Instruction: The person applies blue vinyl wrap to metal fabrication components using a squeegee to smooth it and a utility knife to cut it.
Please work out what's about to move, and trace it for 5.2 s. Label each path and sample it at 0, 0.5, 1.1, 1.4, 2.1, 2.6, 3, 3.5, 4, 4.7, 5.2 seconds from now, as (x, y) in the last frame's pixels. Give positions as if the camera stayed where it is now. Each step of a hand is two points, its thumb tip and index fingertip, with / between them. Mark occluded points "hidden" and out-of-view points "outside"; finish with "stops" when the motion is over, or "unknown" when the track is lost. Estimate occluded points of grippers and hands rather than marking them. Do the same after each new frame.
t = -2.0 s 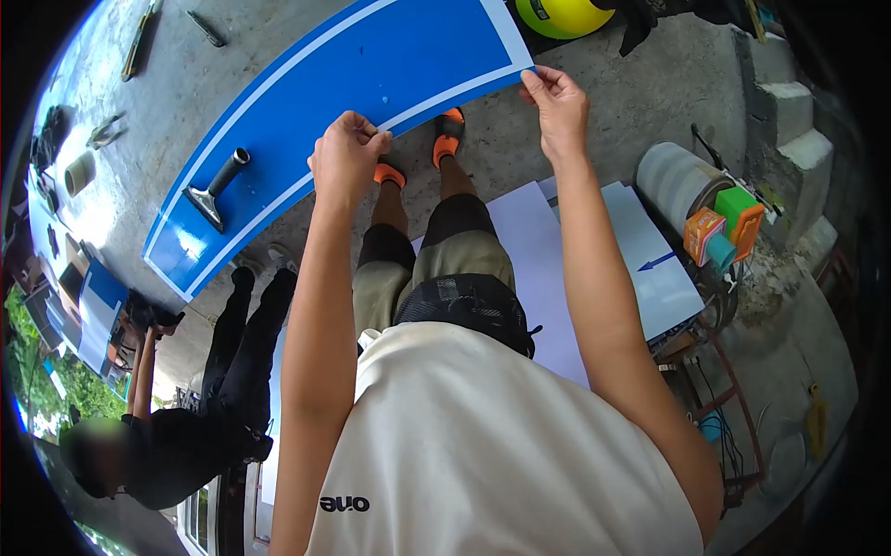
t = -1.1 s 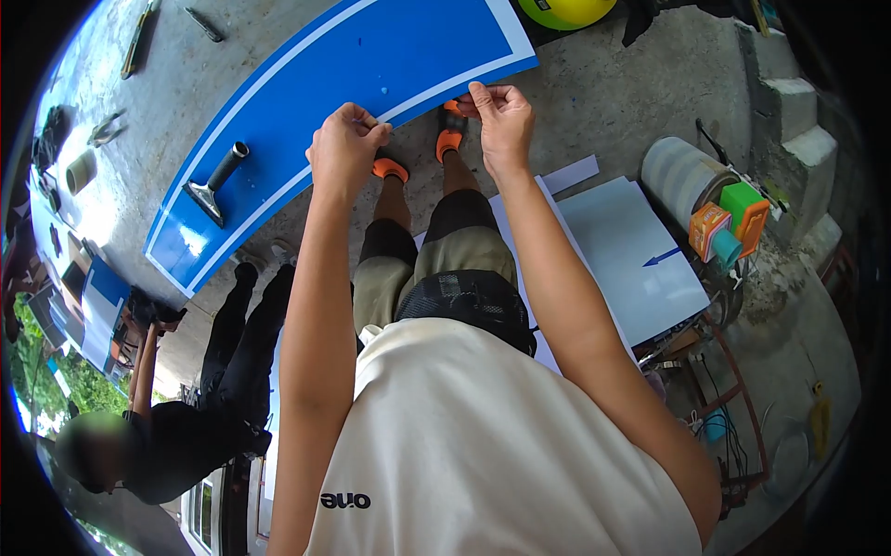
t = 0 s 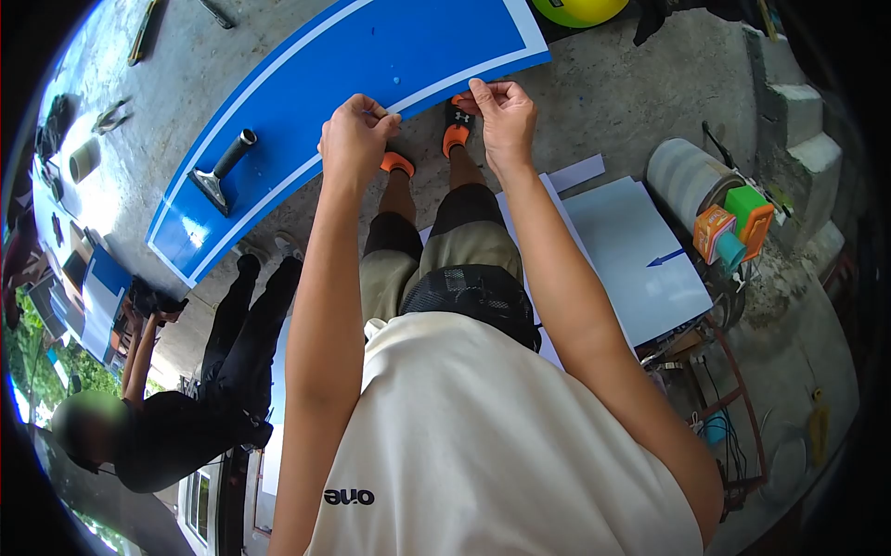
black-handled metal squeegee: (220, 174) (220, 174) (220, 174) (220, 174) (220, 174) (204, 142) (439, 110) (637, 68) (389, 8) (401, 7) (401, 7)
blue sign panel with white border: (343, 79) (343, 79) (343, 78) (344, 77) (288, 127) (305, 114) (310, 107) (307, 106) (279, 127) (299, 112) (294, 112)
left hand: (394, 118)/(381, 120) (395, 117)/(383, 121) (395, 119)/(382, 121) (395, 119)/(379, 121) (389, 100)/(382, 98) (397, 112)/(390, 111) (397, 118)/(385, 115) (398, 119)/(384, 116) (398, 118)/(385, 113) (398, 123)/(378, 119) (389, 122)/(372, 116)
right hand: (473, 78)/(478, 88) (472, 78)/(474, 88) (416, 105)/(428, 111) (428, 94)/(439, 105) (248, 150)/(244, 134) (237, 135)/(224, 120) (486, 118)/(450, 90) (655, 79)/(628, 49) (422, 25)/outside (531, 54)/(535, 60) (532, 53)/(537, 57)

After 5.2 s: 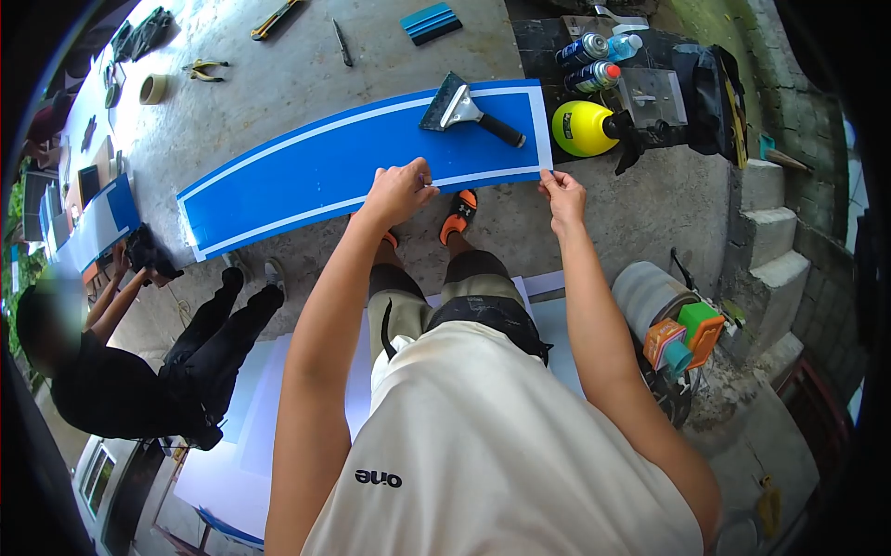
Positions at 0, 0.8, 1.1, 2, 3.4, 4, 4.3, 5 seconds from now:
blue sign panel with white border: (366, 156) (351, 161) (347, 163) (339, 165) stops
left hand: (433, 191)/(422, 182) (398, 193)/(391, 188) (345, 212)/(336, 203) (329, 213)/(319, 207) stops
right hand: (541, 170)/(543, 174) (547, 171)/(549, 174) (547, 171)/(550, 174) (549, 170)/(552, 173) (454, 185)/(454, 193) (454, 181)/(455, 193) (459, 181)/(456, 192) (422, 182)/(425, 195)

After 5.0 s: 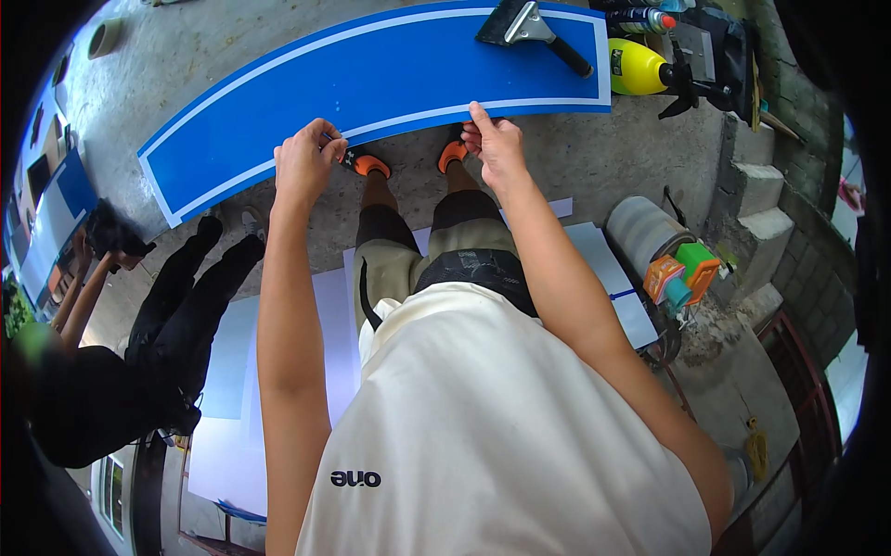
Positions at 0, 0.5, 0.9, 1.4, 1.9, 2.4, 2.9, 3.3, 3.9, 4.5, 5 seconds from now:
right hand: (472, 103)/(471, 118) (471, 106)/(472, 120) (470, 111)/(472, 121) (532, 98)/(513, 116) (509, 105)/(498, 120) (454, 110)/(456, 120) (455, 111)/(455, 119) (455, 111)/(454, 120) (555, 99)/(538, 112) (441, 109)/(437, 136) (424, 113)/(421, 139)

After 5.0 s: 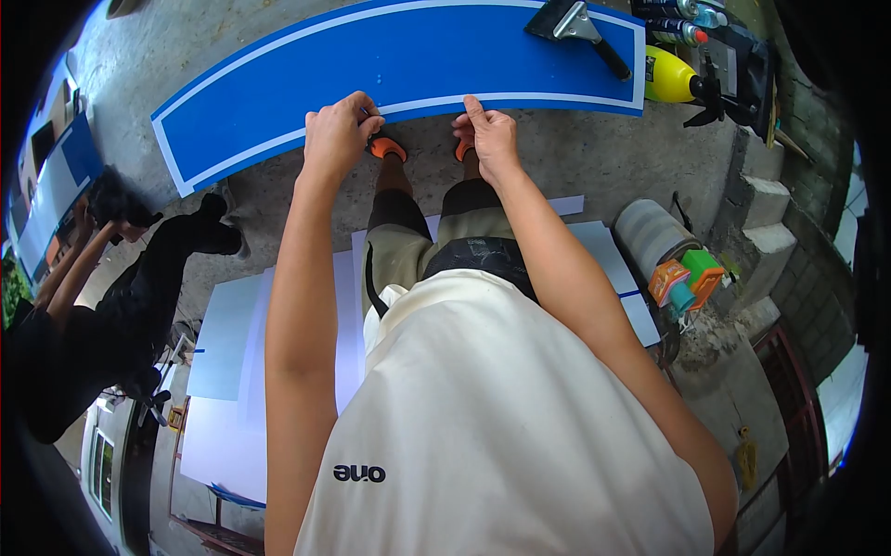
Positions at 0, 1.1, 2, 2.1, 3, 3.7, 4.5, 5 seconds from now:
blue sign panel with white border: (400, 54) (364, 64) stops
left hand: (380, 120)/(371, 115) (300, 136)/(286, 126) (298, 138)/(279, 133) (298, 138)/(280, 134) stops

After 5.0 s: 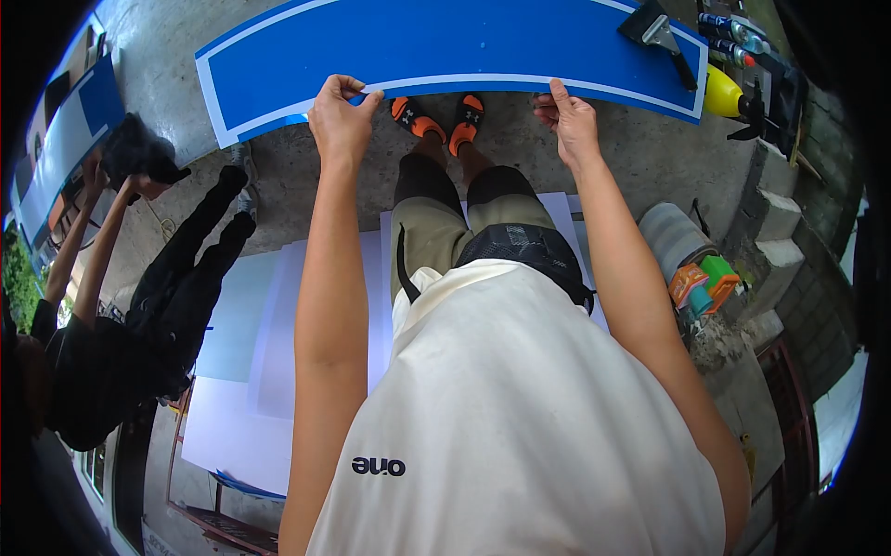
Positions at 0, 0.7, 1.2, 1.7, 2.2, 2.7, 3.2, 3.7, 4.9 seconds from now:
blue sign panel with white border: (464, 36) (461, 36) (459, 36) (457, 38) (442, 36) (442, 35) (431, 33) (411, 31) (404, 33)
left hand: (379, 94)/(358, 92) (381, 94)/(359, 93) (381, 93)/(359, 91) (380, 93)/(355, 88) (380, 99)/(357, 88) (380, 97)/(359, 89) (299, 115)/(286, 103) (255, 129)/(243, 123) (255, 126)/(239, 129)
right hand: (553, 81)/(542, 99) (492, 79)/(483, 102) (443, 79)/(436, 108) (414, 82)/(411, 112) (415, 82)/(412, 109) (412, 83)/(408, 110) (399, 86)/(399, 111) stops

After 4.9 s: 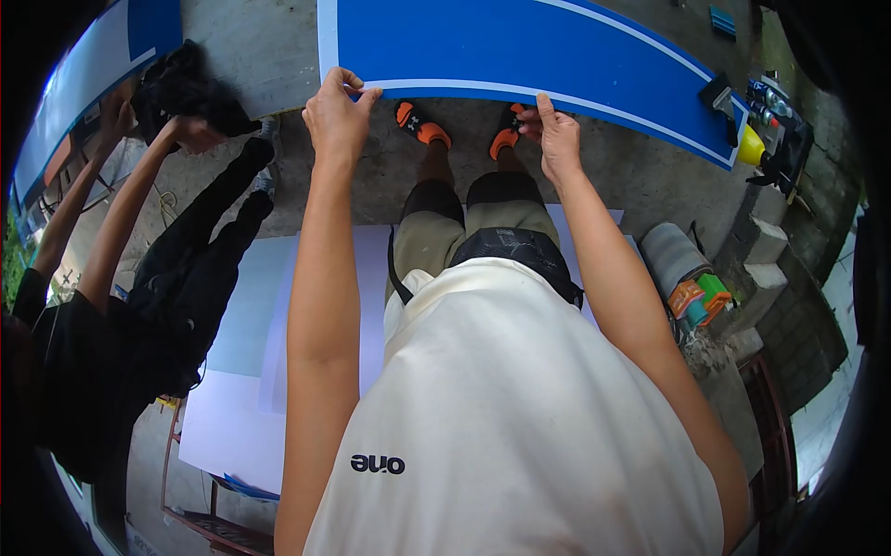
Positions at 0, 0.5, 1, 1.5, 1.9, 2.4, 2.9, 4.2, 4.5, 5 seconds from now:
blue sign panel with white border: (567, 54) (566, 56) (567, 55) (566, 55) (565, 56) (565, 54) (562, 52) (557, 41) (551, 39) (541, 35)
left hand: (377, 91)/(355, 88) (378, 89)/(353, 92) (377, 89)/(349, 96) (377, 90)/(352, 95) (377, 89)/(351, 95) (377, 89)/(351, 96) (377, 88)/(350, 94) (379, 89)/(355, 92) (355, 90)/(333, 92) (332, 89)/(316, 93)
right hand: (541, 95)/(525, 116) (540, 95)/(524, 115) (539, 95)/(524, 115) (538, 94)/(523, 114) (537, 94)/(521, 113) (534, 94)/(519, 113) (481, 88)/(470, 109) (431, 82)/(417, 112) (397, 85)/(390, 114) (386, 85)/(381, 117)

